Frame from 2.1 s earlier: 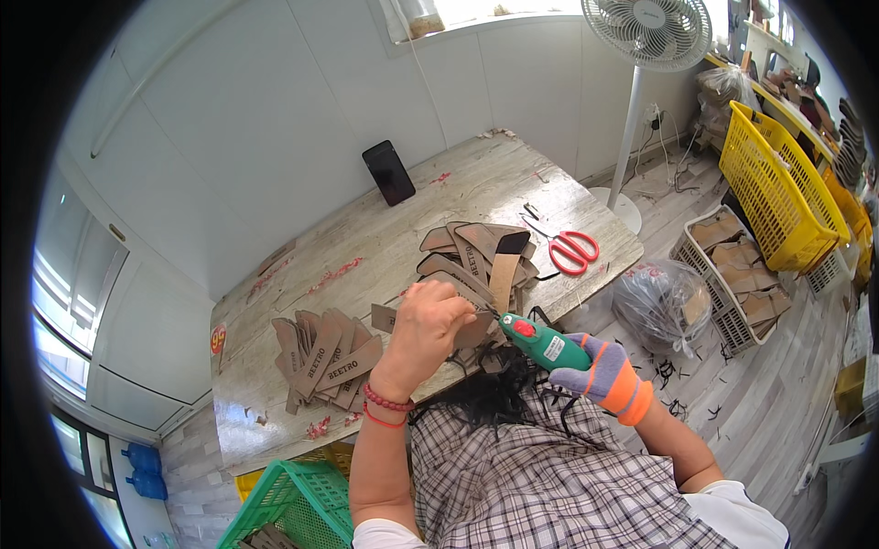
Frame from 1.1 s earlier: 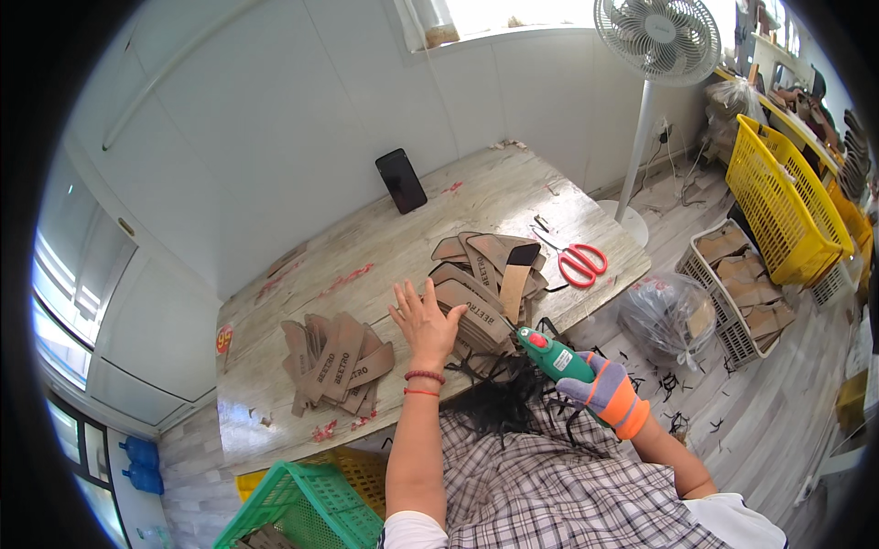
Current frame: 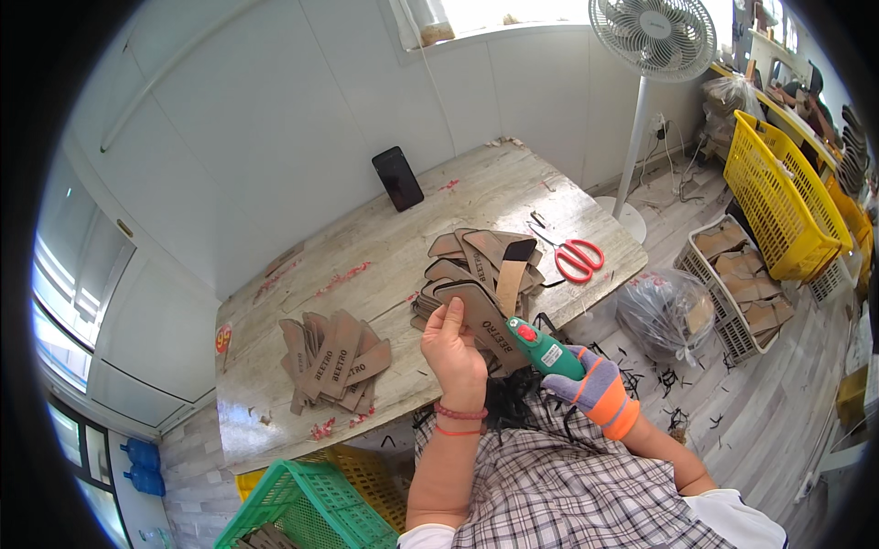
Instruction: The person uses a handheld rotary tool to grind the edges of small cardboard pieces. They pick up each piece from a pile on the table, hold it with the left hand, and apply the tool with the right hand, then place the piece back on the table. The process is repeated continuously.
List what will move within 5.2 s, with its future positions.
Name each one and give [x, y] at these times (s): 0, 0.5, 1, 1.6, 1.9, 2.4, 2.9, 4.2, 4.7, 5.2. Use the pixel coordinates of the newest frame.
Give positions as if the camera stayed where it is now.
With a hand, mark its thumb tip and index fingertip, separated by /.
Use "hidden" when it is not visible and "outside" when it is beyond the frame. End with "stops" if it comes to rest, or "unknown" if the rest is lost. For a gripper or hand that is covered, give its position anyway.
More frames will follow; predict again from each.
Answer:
brown printed cardboard piece: [486, 327] [504, 338] [482, 327] [488, 338] [461, 338] [443, 326] hidden [346, 364] stops
brown printed cardboard piece: hidden [453, 291] [453, 291] [453, 291] [453, 291] [453, 291] [453, 291] [499, 326] [500, 342] [489, 331]
left hand: [455, 301]/[455, 301] [478, 312]/[479, 313] [467, 306]/[471, 303] [491, 323]/[489, 319] [487, 322]/[483, 318] [487, 322]/[477, 321] [368, 308]/[348, 293] [467, 302]/[467, 305] [481, 313]/[483, 310] [481, 314]/[481, 312]

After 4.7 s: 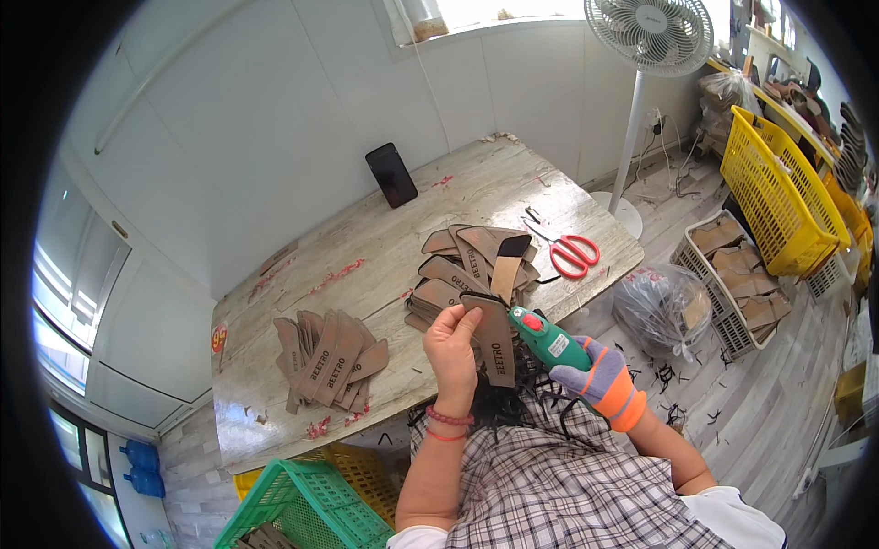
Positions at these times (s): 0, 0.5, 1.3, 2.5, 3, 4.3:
green handheld rotary tool: [551, 340] [548, 346] [554, 343] [533, 366] [532, 363] [539, 349]
brown printed cardboard piece: [493, 340] [482, 329] [450, 336] [422, 334] [426, 332] [334, 358]
brown printed cardboard piece: [437, 292] [437, 292] [437, 292] [437, 292] [437, 292] [474, 333]
left hand: [475, 310]/[476, 307] [475, 312]/[475, 309] [483, 314]/[480, 312] [462, 343]/[463, 340] [466, 346]/[468, 344] [442, 305]/[440, 308]
right hand: [550, 373]/[559, 347] [548, 380]/[557, 349] [556, 380]/[562, 351] [538, 400]/[549, 372] [538, 396]/[548, 366] [537, 383]/[549, 355]

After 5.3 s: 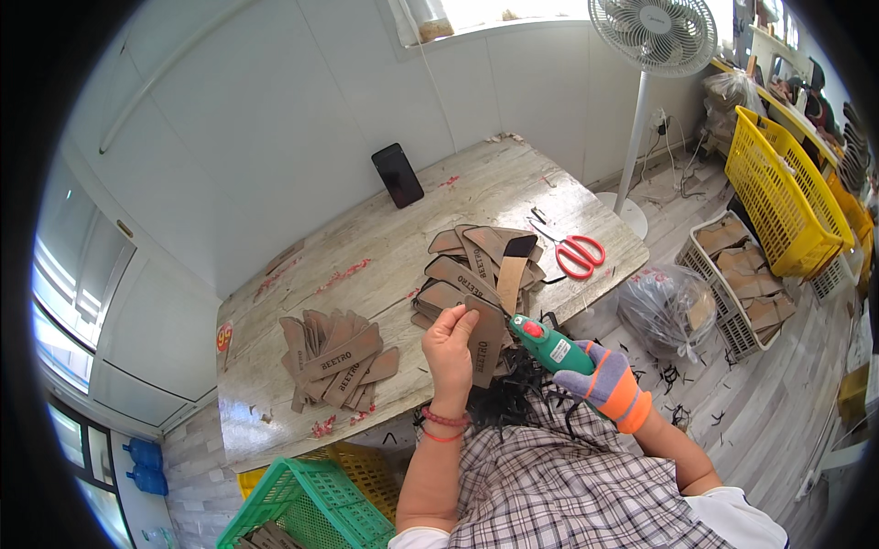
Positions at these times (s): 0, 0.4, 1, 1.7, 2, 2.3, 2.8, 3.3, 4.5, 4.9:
brown printed cardboard piece: [483, 343] [486, 338] [420, 351] [350, 362] [350, 362] [350, 362] [350, 362] [350, 362] [350, 362] hidden
brown printed cardboard piece: [441, 295] [441, 295] [441, 295] [462, 309] [478, 326] [493, 330] [499, 347] [479, 334] [448, 341] [378, 357]
left hand: [474, 312]/[476, 309] [479, 317]/[481, 312] [369, 310]/[346, 299] [435, 296]/[428, 295] [443, 300]/[440, 302] [459, 305]/[459, 305] [476, 316]/[478, 314] [469, 309]/[473, 308] [481, 328]/[479, 328] [374, 321]/[365, 315]

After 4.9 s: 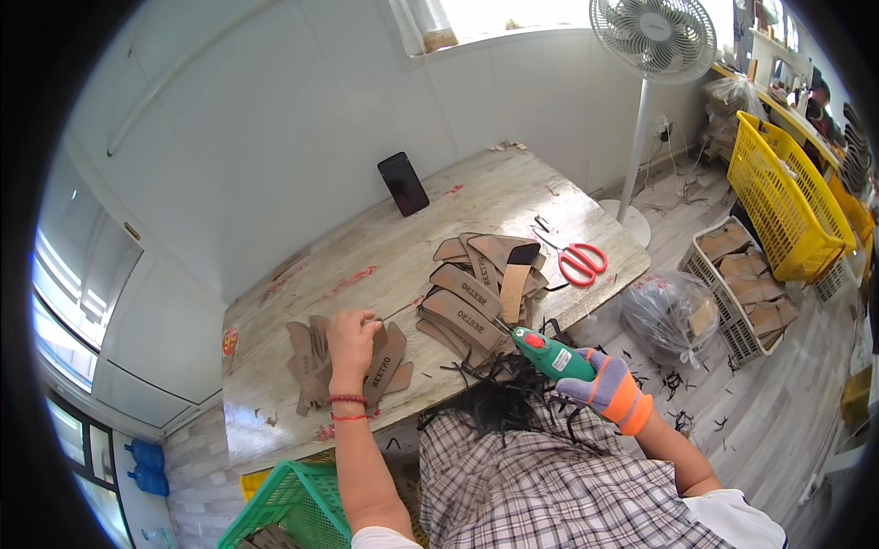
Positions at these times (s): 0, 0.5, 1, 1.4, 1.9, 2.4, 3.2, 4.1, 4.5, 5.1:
brown printed cardboard piece: [464, 318] [464, 318] [481, 331] [502, 337] [495, 351] [488, 347] [459, 352] [410, 365] [389, 370] [389, 370]
brown printed cardboard piece: [466, 288] [466, 288] [466, 288] [466, 288] [466, 288] [466, 288] [466, 288] [466, 288] [466, 287] [490, 333]
left hand: [381, 327]/[372, 320] [449, 311]/[427, 298] [449, 304]/[446, 304] [471, 310]/[471, 313] [483, 318]/[484, 315] [488, 325]/[490, 322] [485, 339]/[485, 334] [441, 294]/[413, 276] [443, 281]/[430, 278] [461, 304]/[462, 303]

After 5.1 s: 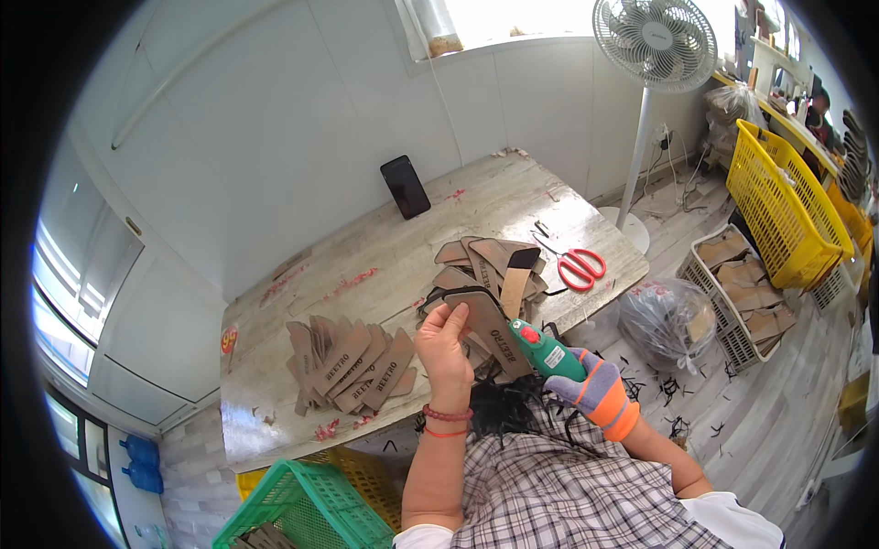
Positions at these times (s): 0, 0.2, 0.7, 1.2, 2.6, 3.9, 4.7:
brown printed cardboard piece: [490, 334] [502, 340] [498, 349] [490, 341] [432, 331] [343, 350] [343, 350]
brown printed cardboard piece: hidden hidden hidden hidden hidden [469, 292] [492, 330]
left hand: [461, 306]/[462, 305] [471, 311]/[472, 310] [479, 315]/[483, 311] [484, 319]/[484, 316] [469, 334]/[471, 330] [455, 294]/[428, 282] [458, 306]/[457, 308]

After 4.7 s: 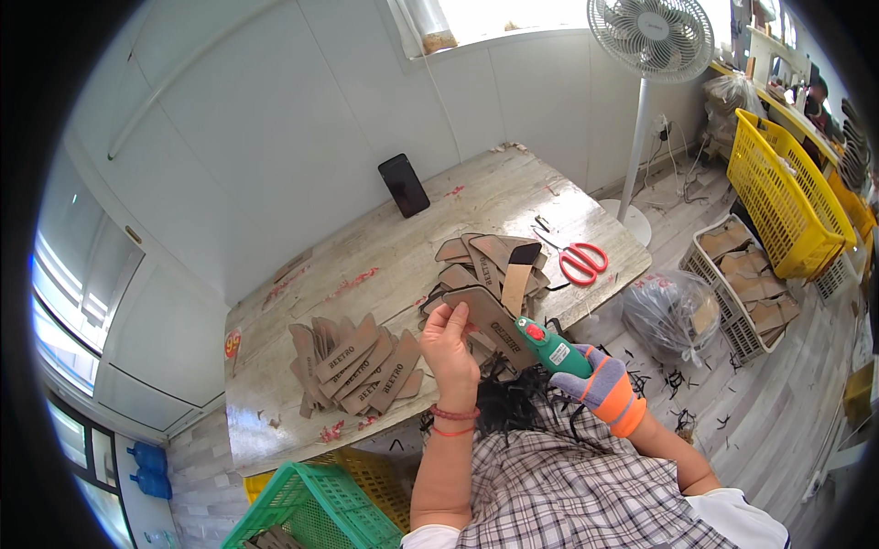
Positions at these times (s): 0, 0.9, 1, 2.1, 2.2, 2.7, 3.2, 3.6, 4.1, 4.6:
brown printed cardboard piece: [494, 328] [494, 341] [492, 340] [424, 277] [433, 284] [441, 318] [448, 315] stops
left hand: [459, 305]/[458, 306] [483, 311]/[487, 310] [482, 311]/[485, 310] [401, 305]/[404, 307] [428, 324]/[431, 325] [474, 332]/[472, 328] [485, 334]/[485, 332] [490, 338]/[490, 337] [484, 341]/[485, 340] [490, 343]/[492, 342]

